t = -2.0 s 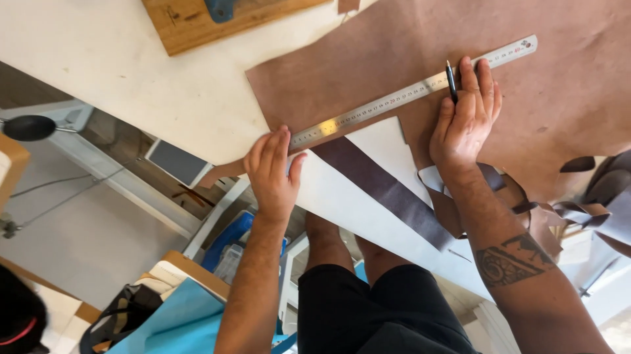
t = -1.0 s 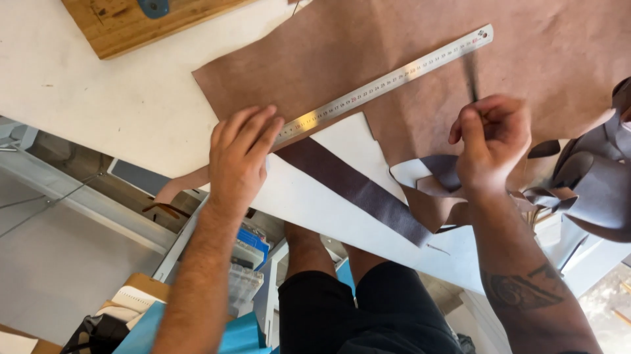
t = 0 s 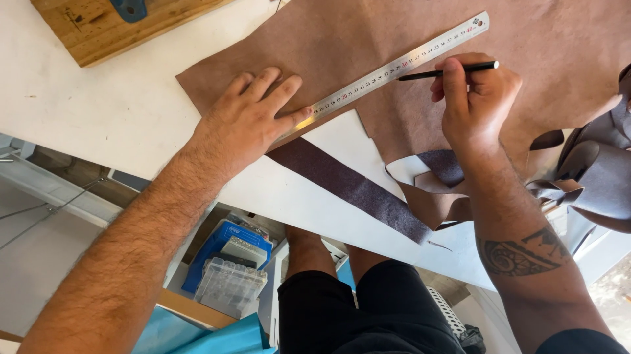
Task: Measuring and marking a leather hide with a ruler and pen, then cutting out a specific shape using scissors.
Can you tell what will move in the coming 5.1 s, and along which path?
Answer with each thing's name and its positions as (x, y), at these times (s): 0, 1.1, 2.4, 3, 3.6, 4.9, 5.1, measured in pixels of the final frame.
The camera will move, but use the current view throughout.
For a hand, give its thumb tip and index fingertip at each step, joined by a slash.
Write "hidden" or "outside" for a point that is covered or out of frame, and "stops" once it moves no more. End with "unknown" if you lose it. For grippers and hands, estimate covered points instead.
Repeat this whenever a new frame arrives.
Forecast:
steel ruler: (373, 82) (356, 88) (354, 89) (355, 88) (358, 86) (351, 87) (348, 88)
black pen: (449, 71) (317, 133) (301, 145) (281, 172) (459, 45) (411, 53) (353, 84)
left hand: (256, 126)/(309, 110) (277, 127)/(310, 109) (278, 127)/(314, 108) (270, 124)/(306, 108) (304, 132)/(310, 114) (326, 157)/(305, 120) (328, 157)/(304, 124)
right hand: (452, 54)/(437, 70) (308, 131)/(310, 129) (296, 144)/(294, 142) (277, 181)/(275, 168) (459, 36)/(448, 44) (405, 44)/(399, 55) (344, 76)/(340, 86)

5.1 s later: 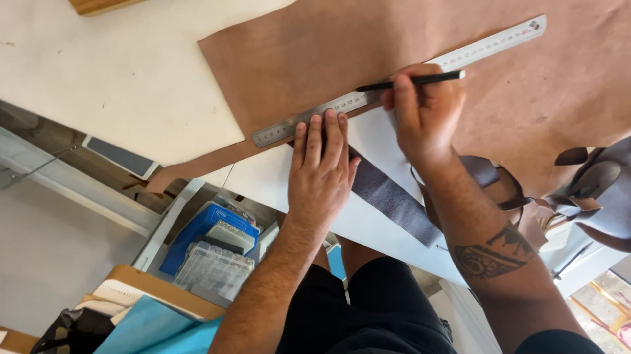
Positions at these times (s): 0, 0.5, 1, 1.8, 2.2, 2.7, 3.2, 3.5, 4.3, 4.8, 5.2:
steel ruler: (394, 84) (392, 85) (388, 86) (379, 88) (373, 92) (374, 93) (378, 91) (379, 89) (390, 88) (450, 96) outside
black pen: (410, 82) (311, 118) (283, 129) (274, 134) (266, 151) (260, 160) (259, 159) (252, 152) (495, 114) (557, 116) (571, 118)
left hand: (359, 154)/(342, 116) (360, 156)/(349, 127) (357, 156)/(347, 137) (352, 158)/(343, 136) (345, 158)/(332, 143) (347, 156)/(334, 140) (349, 156)/(337, 140) (350, 157)/(339, 140) (362, 155)/(346, 118) (344, 126)/(359, 125) (414, 32)/(415, 29)
right hand: (403, 71)/(394, 81) (293, 116)/(292, 109) (268, 130)/(268, 123) (249, 136)/(254, 126) (245, 155)/(251, 150) (238, 162)/(249, 157) (237, 161)/(246, 155) (233, 153)/(241, 145) (507, 108)/(490, 104) (544, 128)/(544, 107) (563, 129)/(556, 108)

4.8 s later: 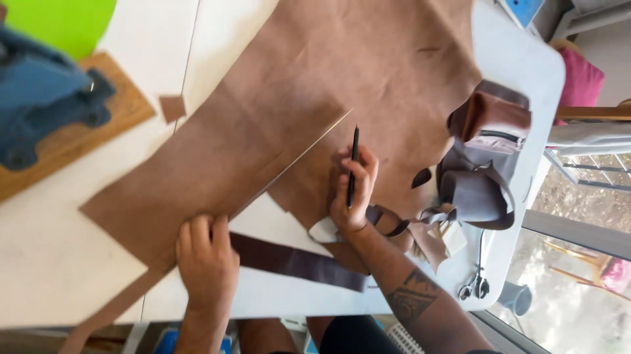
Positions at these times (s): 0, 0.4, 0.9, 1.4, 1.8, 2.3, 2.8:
steel ruler: (276, 179) (220, 46) (297, 80) stops
black pen: (353, 167) (366, 164) (365, 161) (353, 158) (321, 138) stops
left hand: (208, 229)/(224, 222) (236, 144)/(235, 142) (263, 87)/(246, 71) (293, 171)/(250, 146) (299, 172)/(260, 134) stops
right hand: (347, 178)/(344, 163) (362, 173)/(357, 159) (361, 170)/(356, 156) (345, 157)/(342, 146) (301, 141)/(300, 141) stops

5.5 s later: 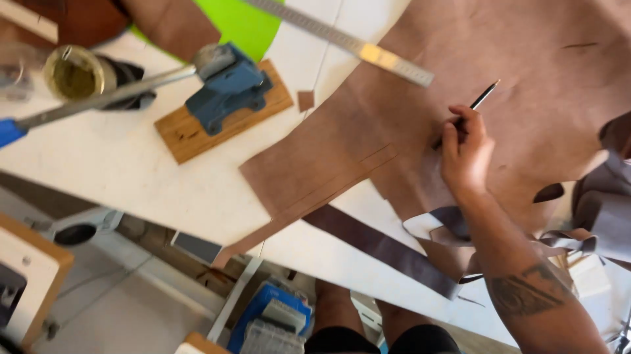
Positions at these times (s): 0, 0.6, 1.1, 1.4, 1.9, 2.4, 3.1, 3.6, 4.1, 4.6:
black pen: (467, 113) (446, 156) (446, 156) (446, 156) (446, 156) (446, 156) (446, 156) (446, 156) hidden hidden
metal scissors with black handles: (623, 322) (623, 322) (623, 322) outside outside outside (389, 344) (323, 343) (254, 316) (275, 262)
large brown leather hide: (473, 98) (473, 98) (473, 98) (473, 98) (473, 98) (473, 98) (473, 98) (377, 144) (325, 155) (309, 169)
left hand: (527, 310)/(545, 275) (338, 287)/(336, 262) unknown
right hand: (449, 123)/(451, 108) (391, 305)/(395, 301) outside (602, 350)/(623, 352) (612, 353)/(628, 352) outside (355, 353)/(374, 343) (286, 350)/(303, 333) (221, 344)/(238, 320) (270, 293)/(276, 286)

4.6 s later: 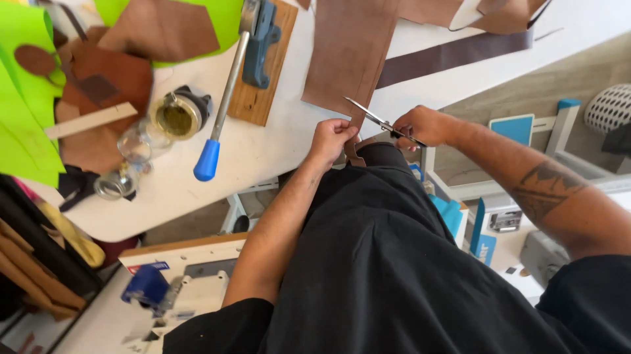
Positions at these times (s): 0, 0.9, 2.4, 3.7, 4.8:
metal scissors with black handles: (385, 125) (378, 120) (372, 122) (386, 147) (360, 152)
large brown leather hide: (353, 44) (357, 50) (355, 58) (350, 28) (338, 69)
left hand: (360, 130)/(359, 128) (357, 129)/(359, 127) (358, 132)/(359, 129) (346, 124)/(332, 116) (355, 116)/(349, 117)
right hand: (397, 146)/(396, 142) (392, 134)/(394, 129) (389, 135)/(389, 131) (392, 174)/(394, 160) (349, 175)/(349, 167)

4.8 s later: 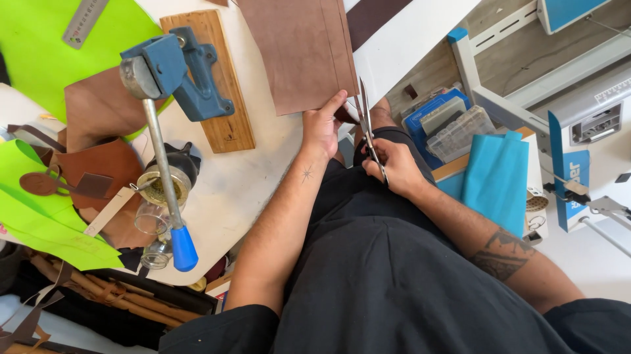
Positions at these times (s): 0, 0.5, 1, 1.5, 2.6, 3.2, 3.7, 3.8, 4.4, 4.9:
metal scissors with black handles: (368, 133) (359, 120) (359, 119) (360, 120) (358, 115) (357, 115) (358, 101) (358, 100) (357, 103) (354, 91)
large brown leather hide: (304, 47) (302, 58) (305, 63) (305, 64) (305, 66) (305, 66) (306, 66) (306, 67) (306, 66) (302, 52)
right hand: (364, 163)/(363, 153) (353, 144)/(357, 143) (353, 143)/(354, 138) (356, 146)/(355, 141) (351, 138)/(352, 135) (355, 140)/(353, 138) (355, 131)/(352, 124) (353, 129)/(351, 122) (354, 129)/(352, 127) (350, 121)/(350, 116)

